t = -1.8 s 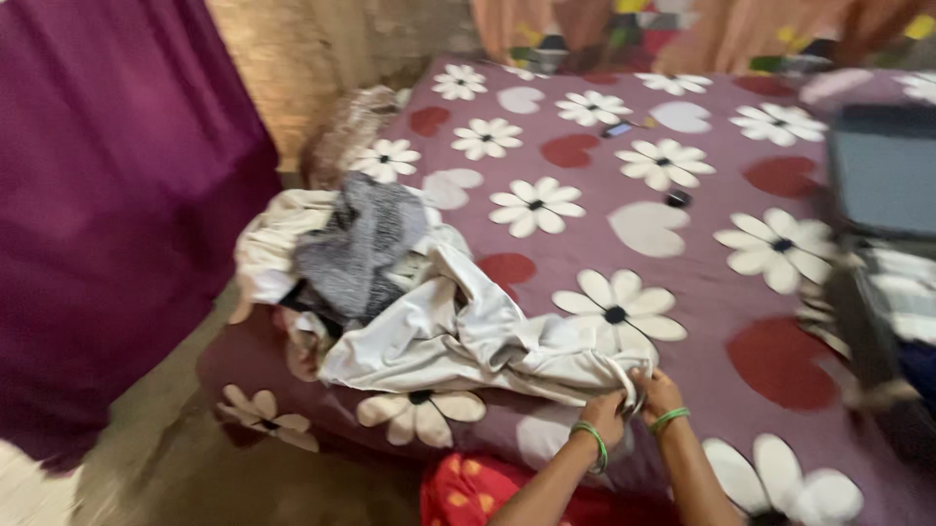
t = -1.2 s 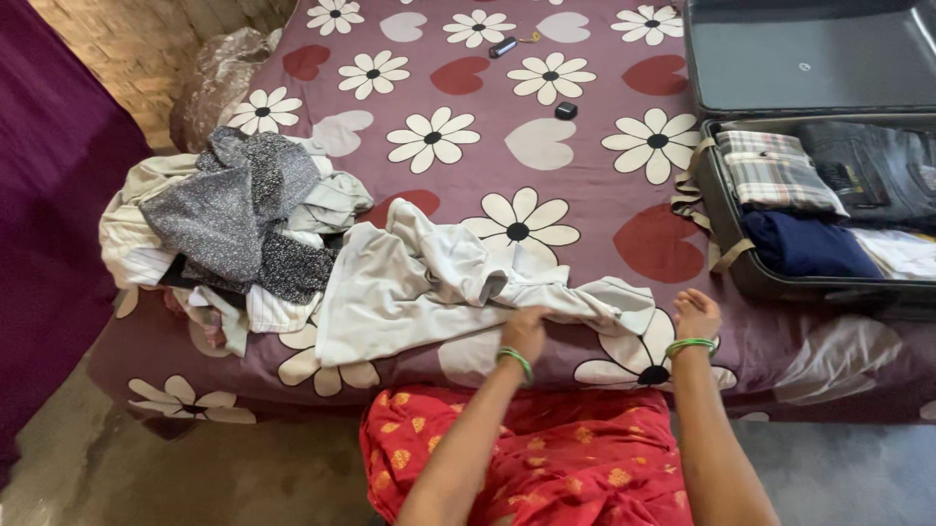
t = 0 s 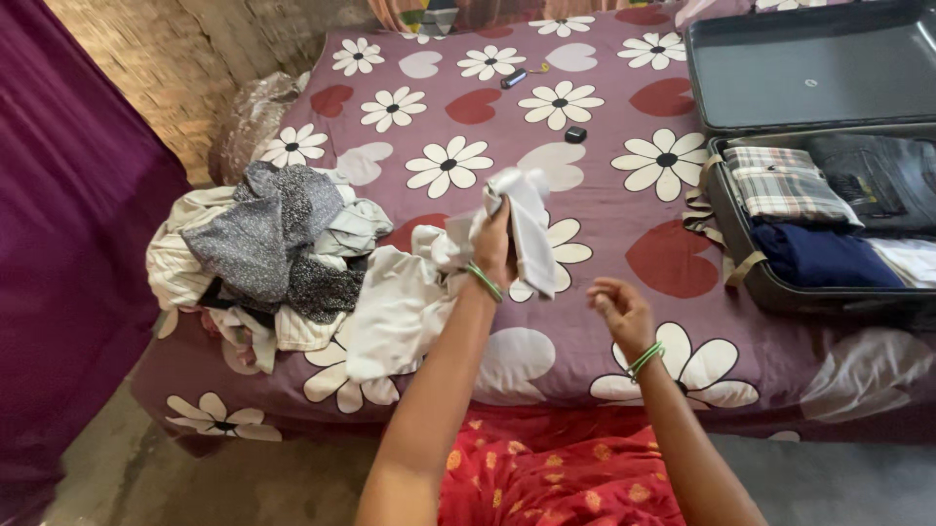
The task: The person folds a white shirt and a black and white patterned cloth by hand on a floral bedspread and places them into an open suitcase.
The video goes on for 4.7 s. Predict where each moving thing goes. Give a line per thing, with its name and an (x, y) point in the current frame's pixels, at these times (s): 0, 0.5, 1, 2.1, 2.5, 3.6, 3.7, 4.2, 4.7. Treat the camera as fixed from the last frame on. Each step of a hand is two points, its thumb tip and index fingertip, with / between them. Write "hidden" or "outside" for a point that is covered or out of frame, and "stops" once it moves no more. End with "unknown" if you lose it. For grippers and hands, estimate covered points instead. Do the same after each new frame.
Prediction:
white short-sleeved shirt: (446, 270) (534, 220) (534, 181) (508, 146) (509, 155) (512, 265) (507, 261) (523, 274) (519, 276)
left hand: (504, 196)/(520, 194) (481, 79)/(518, 94) (461, 24)/(498, 29) (321, 69)/(332, 62) (347, 181)/(346, 185) (349, 366)/(337, 348) (354, 345)/(344, 328) (469, 318)/(454, 291) (376, 324)/(361, 310)
right hand: (597, 297)/(596, 282) (559, 301)/(585, 265) (568, 342)/(569, 302) (707, 27)/(700, 35) (670, 185)/(665, 186) (668, 355)/(652, 348) (662, 342)/(648, 330) (531, 321)/(534, 298) (671, 297)/(688, 279)

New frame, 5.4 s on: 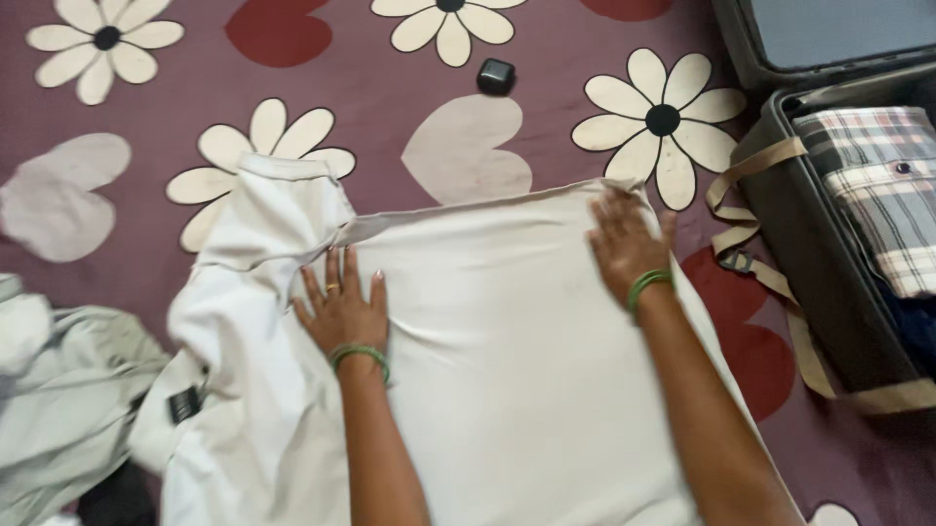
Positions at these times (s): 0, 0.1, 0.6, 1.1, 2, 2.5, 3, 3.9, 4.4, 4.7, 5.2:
white short-sleeved shirt: (468, 387) (475, 386) (462, 383) (474, 375) (468, 383) (467, 383) (462, 389) (469, 381) (456, 392) (430, 396) (434, 389)
left hand: (379, 277)/(345, 248) (378, 276)/(347, 247) (380, 273)/(353, 244) (394, 269)/(365, 239) (283, 214)/(244, 201) (335, 228)/(297, 182) (182, 361)/(148, 326) (236, 406)/(203, 367) (323, 256)/(306, 220) (282, 206)/(253, 183) (398, 296)/(387, 257)
right hand: (591, 235)/(597, 198) (644, 202)/(650, 168) (621, 206)/(627, 192) (708, 166)/(728, 133) (503, 248)/(511, 213) (498, 251)/(504, 218) (494, 251)/(498, 218) (493, 249)/(497, 218) (493, 257)/(495, 225) (492, 255)/(494, 221) (485, 250)/(487, 215)

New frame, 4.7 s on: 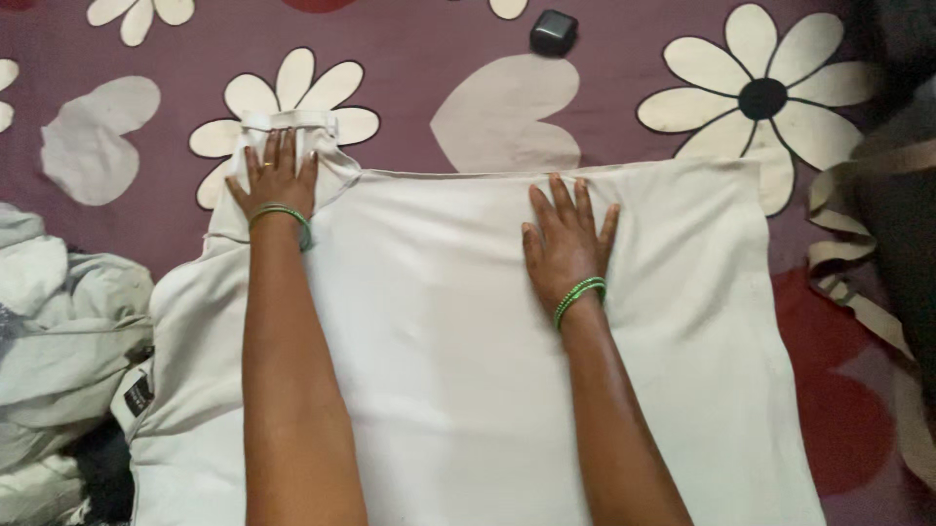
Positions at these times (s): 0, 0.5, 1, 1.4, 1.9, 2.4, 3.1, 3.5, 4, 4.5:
white short-sleeved shirt: (446, 373) (444, 372) (451, 370) (489, 412) (478, 440) (504, 455) outside outside (503, 437) (492, 435)
left hand: (313, 156)/(288, 129) (416, 267)/(409, 223) (412, 273)/(392, 234) (402, 480)/(373, 433) outside outside outside outside (137, 519)/(174, 483) outside/(305, 522)
right hand: (530, 229)/(537, 189) (520, 224)/(527, 182) (516, 289)/(527, 241) (639, 490)/(652, 426) outside outside outside outside (856, 489)/(841, 470) (664, 501)/(660, 467)

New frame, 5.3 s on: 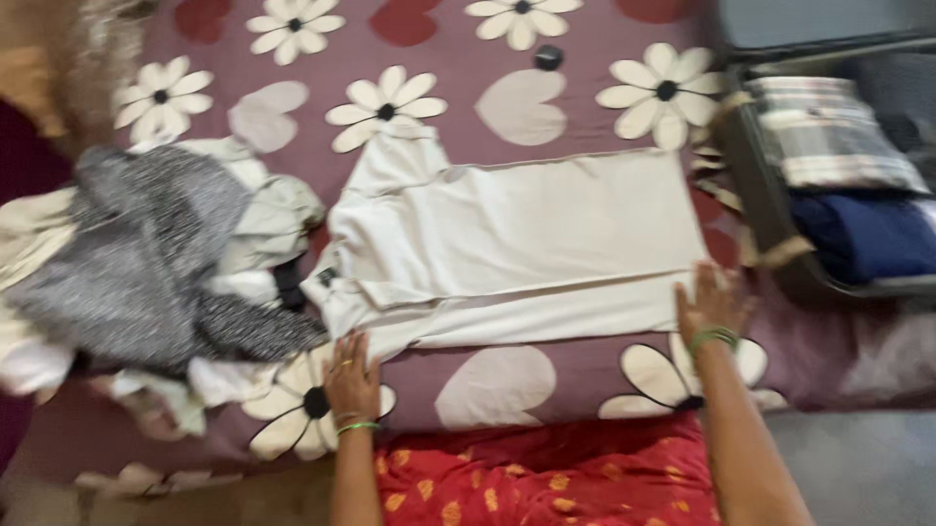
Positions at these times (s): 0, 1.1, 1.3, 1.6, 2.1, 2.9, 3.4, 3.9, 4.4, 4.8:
white short-sleeved shirt: (509, 256) (526, 250) (528, 251) (529, 251) (531, 258) (523, 274) (520, 263) (520, 271) (527, 269) (523, 279)
left hand: (377, 357)/(364, 332) (377, 253)/(376, 243) (387, 266)/(379, 244) (392, 344)/(369, 310) (341, 358)/(353, 338) (362, 381)/(371, 359) (495, 337)/(473, 303) (414, 334)/(383, 309) (474, 299)/(462, 265) (482, 237)/(466, 208)
right hand: (678, 287)/(704, 261) (682, 281)/(706, 256) (683, 281)/(706, 256) (683, 282)/(705, 257) (667, 326)/(666, 295) (674, 335)/(665, 323) (529, 336)/(528, 304) (673, 295)/(703, 266) (581, 285)/(583, 254) (578, 222)/(582, 195)

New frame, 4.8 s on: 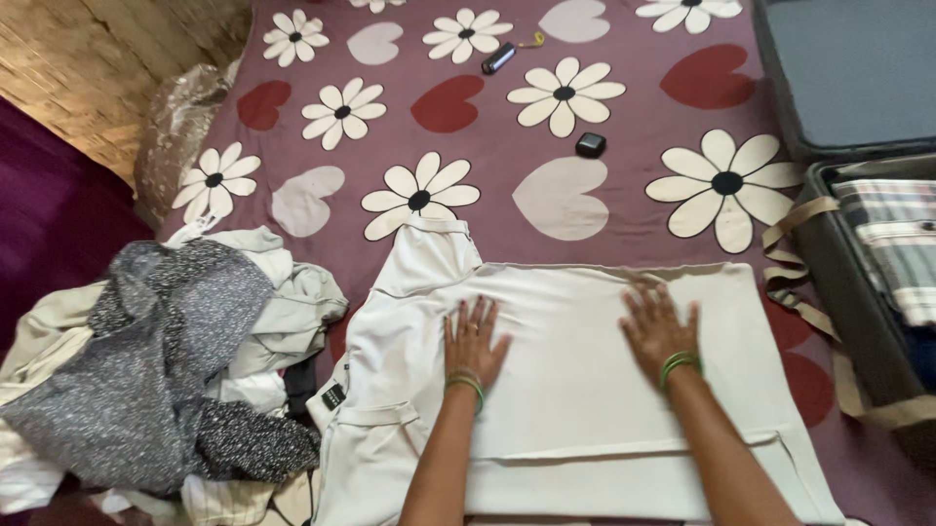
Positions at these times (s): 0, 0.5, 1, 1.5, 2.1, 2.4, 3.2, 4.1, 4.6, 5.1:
white short-sleeved shirt: (556, 387) (555, 385) (554, 389) (537, 407) (540, 419) (535, 410) (568, 409) (580, 408) (569, 414) (552, 419)
left hand: (509, 336)/(493, 301) (430, 246)/(397, 227) (414, 258)/(390, 243) (347, 403)/(348, 393) (492, 383)/(504, 358) (477, 389)/(456, 349) (461, 388)/(452, 360) (358, 359)/(350, 361) (416, 365)/(399, 335) (393, 384)/(375, 355)
right hand: (624, 322)/(628, 290) (693, 273)/(678, 253) (695, 275)/(688, 269) (726, 358)/(707, 352) (583, 378)/(569, 353) (650, 361)/(665, 326) (698, 350)/(710, 326) (629, 367)/(641, 335) (628, 363)/(640, 331) (683, 347)/(708, 319)

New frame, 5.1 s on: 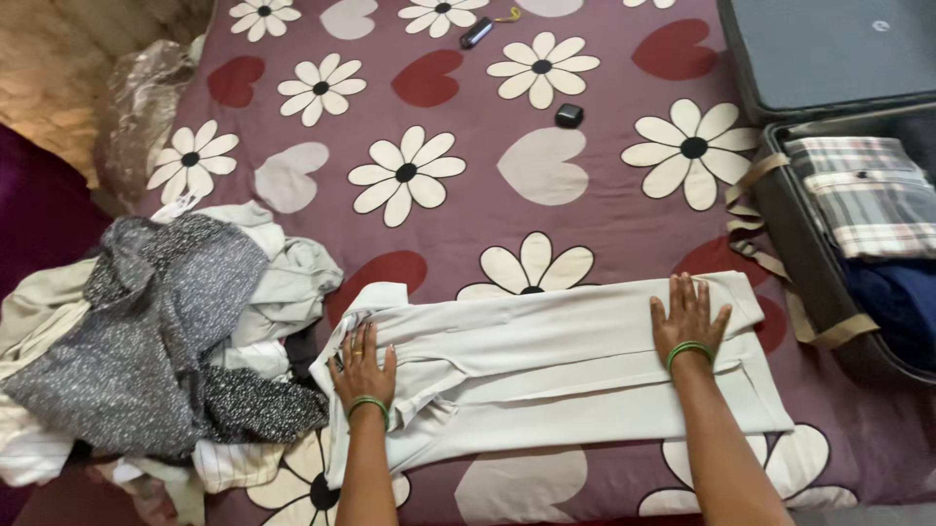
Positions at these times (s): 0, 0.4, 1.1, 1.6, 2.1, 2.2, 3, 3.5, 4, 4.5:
white short-sleeved shirt: (541, 373) (545, 371) (540, 368) (546, 364) (537, 353) (536, 354) (538, 366) (516, 367) (520, 360) (512, 363)
left hand: (391, 349)/(371, 324) (398, 344)/(377, 321) (513, 440)/(495, 399) (479, 392)/(477, 388) (481, 368)/(478, 365) (483, 370)/(478, 359) (532, 417)/(518, 379) (488, 419)/(469, 385) (510, 389)/(503, 357) (512, 389)/(499, 354)
right hand: (655, 302)/(676, 277) (697, 335)/(720, 305) (640, 406)/(654, 366) (746, 359)/(742, 352) (743, 339)/(743, 332) (747, 337)/(748, 323) (701, 379)/(722, 341) (709, 360)/(741, 327) (523, 378)/(522, 345) (704, 315)/(726, 284)

